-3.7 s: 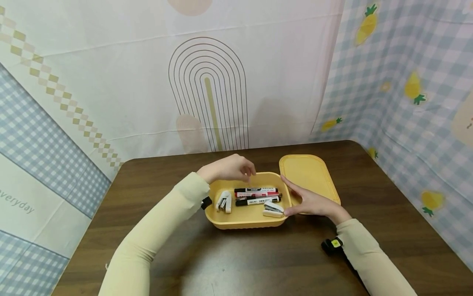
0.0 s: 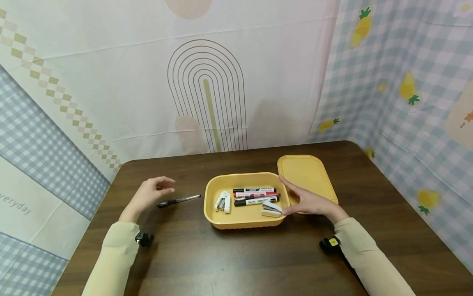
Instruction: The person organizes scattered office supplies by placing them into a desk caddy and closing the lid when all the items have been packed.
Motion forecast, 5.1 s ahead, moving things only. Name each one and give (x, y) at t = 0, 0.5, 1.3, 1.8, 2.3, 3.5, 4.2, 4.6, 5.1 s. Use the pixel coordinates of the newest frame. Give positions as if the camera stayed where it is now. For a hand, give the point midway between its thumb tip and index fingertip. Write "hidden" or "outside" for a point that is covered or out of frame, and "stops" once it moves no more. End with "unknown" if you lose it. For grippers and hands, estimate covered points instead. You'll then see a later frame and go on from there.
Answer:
clear pen with black grip: (180, 200) (180, 200) (179, 200) (180, 200) (179, 200) (172, 182) (154, 159) (143, 152) (149, 145)
left hand: (176, 186) (178, 195) (179, 201) (178, 202) (178, 201) (171, 185) (154, 163) (144, 155) (150, 149)

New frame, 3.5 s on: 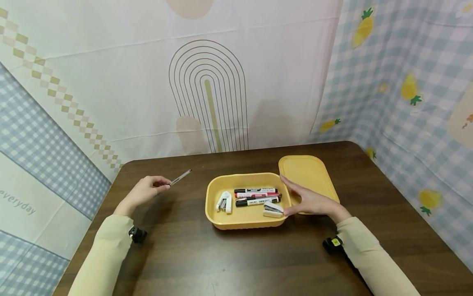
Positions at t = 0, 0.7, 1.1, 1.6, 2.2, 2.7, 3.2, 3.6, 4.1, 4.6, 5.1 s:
clear pen with black grip: (174, 183) (156, 160) (144, 152) (151, 145) (163, 135) (183, 130) (208, 131) (227, 141) (238, 159) (246, 181) (247, 191)
left hand: (172, 185) (156, 163) (146, 155) (151, 149) (164, 139) (184, 135) (209, 137) (226, 147) (237, 163) (244, 184) (247, 193)

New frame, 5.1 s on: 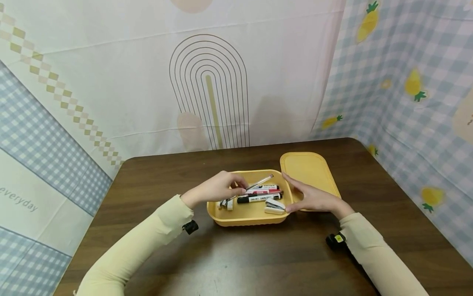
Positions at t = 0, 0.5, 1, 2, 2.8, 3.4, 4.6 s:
clear pen with black grip: (249, 188) (252, 195) (251, 200) (250, 205) (249, 206) stops
left hand: (248, 190) (250, 196) (250, 201) (250, 208) (249, 208) (251, 209) (226, 164)

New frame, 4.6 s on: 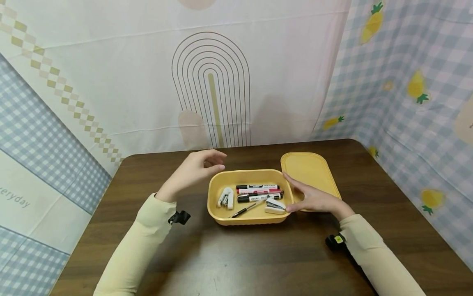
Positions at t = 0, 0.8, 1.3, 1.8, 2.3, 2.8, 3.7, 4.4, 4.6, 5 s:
left hand: (227, 163) (217, 182) (216, 192) stops

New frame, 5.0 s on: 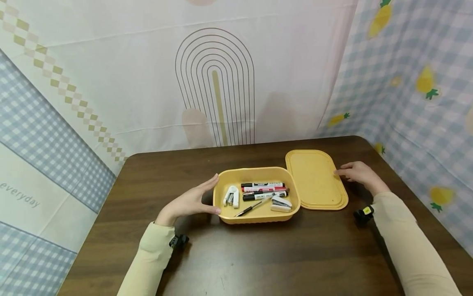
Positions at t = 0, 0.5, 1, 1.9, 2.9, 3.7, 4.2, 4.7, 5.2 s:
yellow plastic lid: (316, 179) (314, 180) (311, 179) (310, 176) (313, 172) (325, 159) (314, 160) (294, 168) (280, 182)
right hand: (339, 169) (330, 171) (325, 170) (328, 163) (332, 158) (347, 146) (331, 143) (310, 144) (294, 151)

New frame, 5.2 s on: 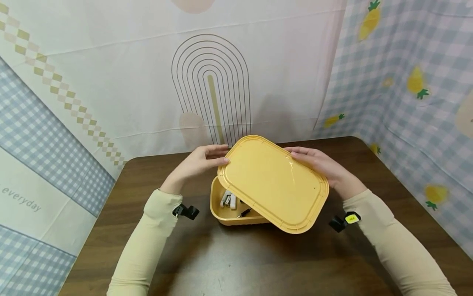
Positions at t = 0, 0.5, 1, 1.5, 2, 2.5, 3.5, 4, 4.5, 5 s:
yellow plastic lid: (273, 182) (266, 189) (264, 183) (249, 162) (245, 160) stops
left hand: (231, 154) (236, 163) (232, 159) (216, 149) (211, 147) (208, 148) (194, 150) (201, 158) stops

